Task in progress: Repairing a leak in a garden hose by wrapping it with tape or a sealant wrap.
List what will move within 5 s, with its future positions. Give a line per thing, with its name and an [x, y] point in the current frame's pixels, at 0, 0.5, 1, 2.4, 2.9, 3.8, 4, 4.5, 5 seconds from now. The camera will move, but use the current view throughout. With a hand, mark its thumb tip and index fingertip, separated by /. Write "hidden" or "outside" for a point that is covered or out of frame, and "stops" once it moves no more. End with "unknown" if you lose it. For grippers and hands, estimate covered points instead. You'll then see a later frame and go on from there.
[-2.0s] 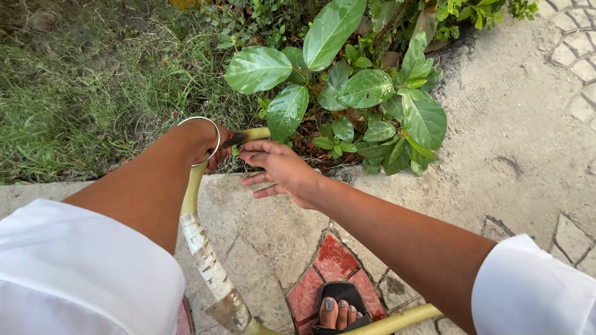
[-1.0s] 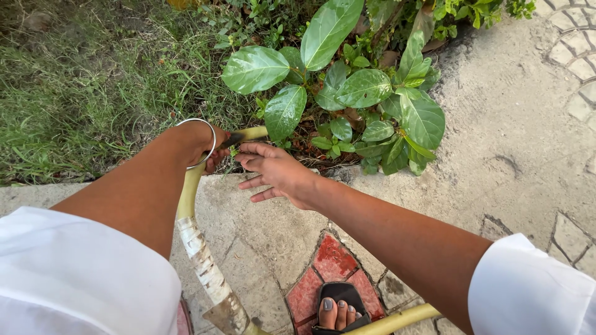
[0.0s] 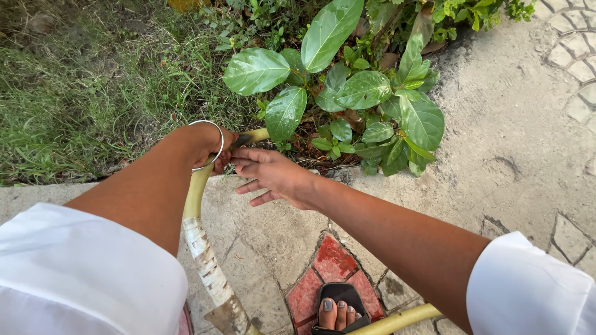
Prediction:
yellow garden hose with tape patches: [192, 210] [203, 209] [202, 208] [174, 219] [172, 220] [174, 224] stops
left hand: [236, 137]/[228, 152] [242, 135]/[238, 148] [241, 145]/[237, 154] [210, 137]/[200, 155] [211, 147]/[204, 157] [214, 145]/[205, 157] [216, 143]/[207, 158] [218, 145]/[210, 161] [221, 148]/[211, 161]
right hand: [236, 168]/[232, 154] [231, 160]/[231, 159] [241, 148]/[242, 130] [203, 170]/[196, 154] [204, 176]/[202, 156] [210, 185]/[213, 151] [211, 186]/[214, 151] [218, 185]/[222, 148] [223, 183]/[227, 143]

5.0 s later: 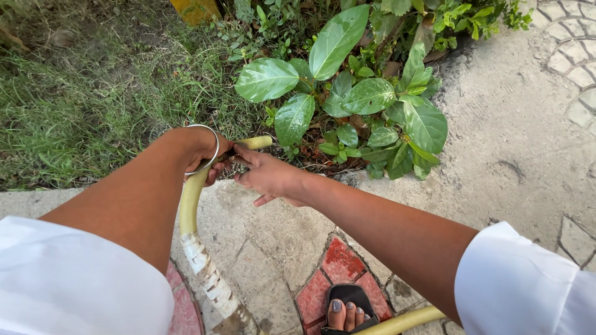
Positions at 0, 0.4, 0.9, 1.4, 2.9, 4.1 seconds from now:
yellow garden hose with tape patches: [188, 223] [188, 224] [188, 224] [190, 220] [183, 234] [195, 267]
left hand: [231, 150]/[222, 161] [233, 147]/[222, 161] [232, 150]/[223, 161] [238, 149]/[231, 158] [230, 147]/[230, 148] [230, 145]/[230, 156]
right hand: [235, 181]/[238, 145] [242, 183]/[239, 144] [241, 179]/[239, 144] [248, 179]/[247, 148] [260, 182]/[239, 144] [254, 186]/[244, 153]

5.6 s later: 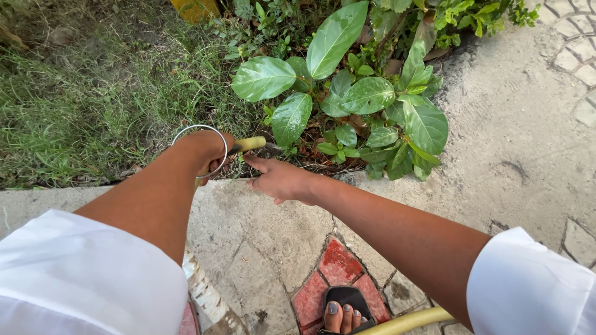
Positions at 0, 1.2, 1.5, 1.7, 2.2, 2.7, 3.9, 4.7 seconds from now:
yellow garden hose with tape patches: [191, 268] [194, 271] [194, 270] [195, 270] [194, 270] [195, 274] [209, 278] [204, 266]
left hand: [234, 146]/[227, 156] [238, 148]/[228, 157] [239, 147]/[229, 157] [235, 148]/[229, 156] [235, 150]/[226, 158] [245, 154]/[232, 162] [244, 149]/[242, 156] [250, 144]/[243, 161]
right hand: [247, 185]/[245, 155] [250, 185]/[246, 156] [250, 185]/[247, 156] [251, 184]/[247, 155] [251, 184]/[246, 155] [254, 186]/[249, 157] [268, 179]/[262, 145] [268, 176]/[263, 149]

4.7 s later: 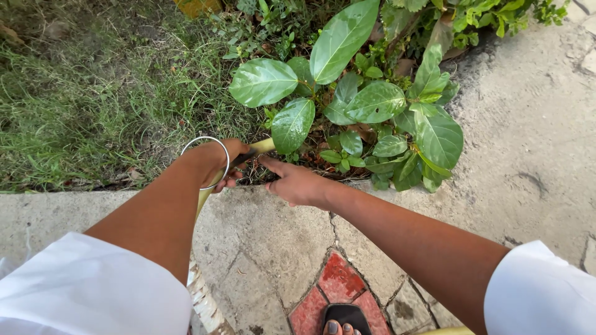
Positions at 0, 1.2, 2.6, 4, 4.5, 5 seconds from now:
yellow garden hose with tape patches: [197, 279] [185, 187] [138, 213] [145, 209] [164, 209] [148, 245]
left hand: [248, 150]/[240, 168] [225, 141]/[214, 156] [176, 140]/[160, 166] [146, 156]/[159, 168] [166, 154]/[173, 165] [175, 157]/[181, 174]
right hand: [265, 188]/[261, 157] [226, 150]/[223, 133] [161, 199]/[179, 166] [144, 217]/[128, 227] [164, 212]/[150, 221] [193, 169]/[206, 142]

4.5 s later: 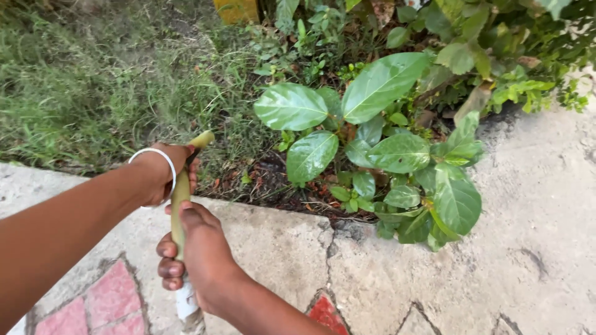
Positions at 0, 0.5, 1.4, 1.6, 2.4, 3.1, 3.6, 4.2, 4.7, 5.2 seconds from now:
yellow garden hose with tape patches: [181, 205] [153, 240] [133, 250] [138, 253] [134, 262] [134, 265] [141, 264] [167, 255] [146, 259] [150, 255]
left hand: [191, 147]/[197, 160] [202, 152]/[204, 172] [198, 175]/[195, 195] [192, 196]/[199, 184] [210, 187]/[206, 176] [213, 189]/[220, 171] [222, 188]/[230, 167] [239, 189]/[253, 160] [209, 191]/[220, 160] [208, 183]/[199, 169]
right hand: [187, 209]/[169, 215] [228, 170]/[242, 145] [204, 233]/[212, 165] [216, 235]/[220, 167] [230, 241]/[227, 172] [239, 237]/[237, 175] [249, 238]/[246, 175] [275, 193]/[267, 165] [234, 217]/[233, 166] [215, 174]/[211, 173]

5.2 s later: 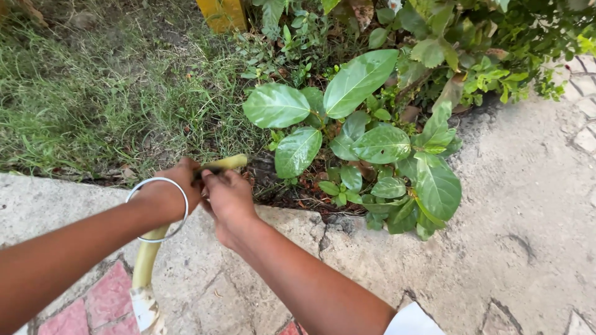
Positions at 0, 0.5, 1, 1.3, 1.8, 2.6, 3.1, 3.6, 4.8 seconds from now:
yellow garden hose with tape patches: [147, 253] [151, 258] [146, 269] [143, 271] [147, 271] [157, 263] [157, 263] [136, 258] [129, 264]
left hand: [201, 182]/[192, 170] [208, 194]/[205, 180] [207, 211]/[206, 194] [207, 212]/[208, 194] [214, 214]/[218, 195] [227, 194]/[232, 188] [224, 198]/[233, 185] [189, 193]/[195, 170] [184, 201]/[195, 186]
right hand: [207, 173]/[204, 172] [216, 170]/[210, 177] [218, 190]/[208, 196] [219, 193]/[208, 198] [228, 193]/[216, 196] [241, 179]/[232, 185] [243, 178]/[234, 185] [201, 190]/[195, 182] [221, 198]/[221, 180]

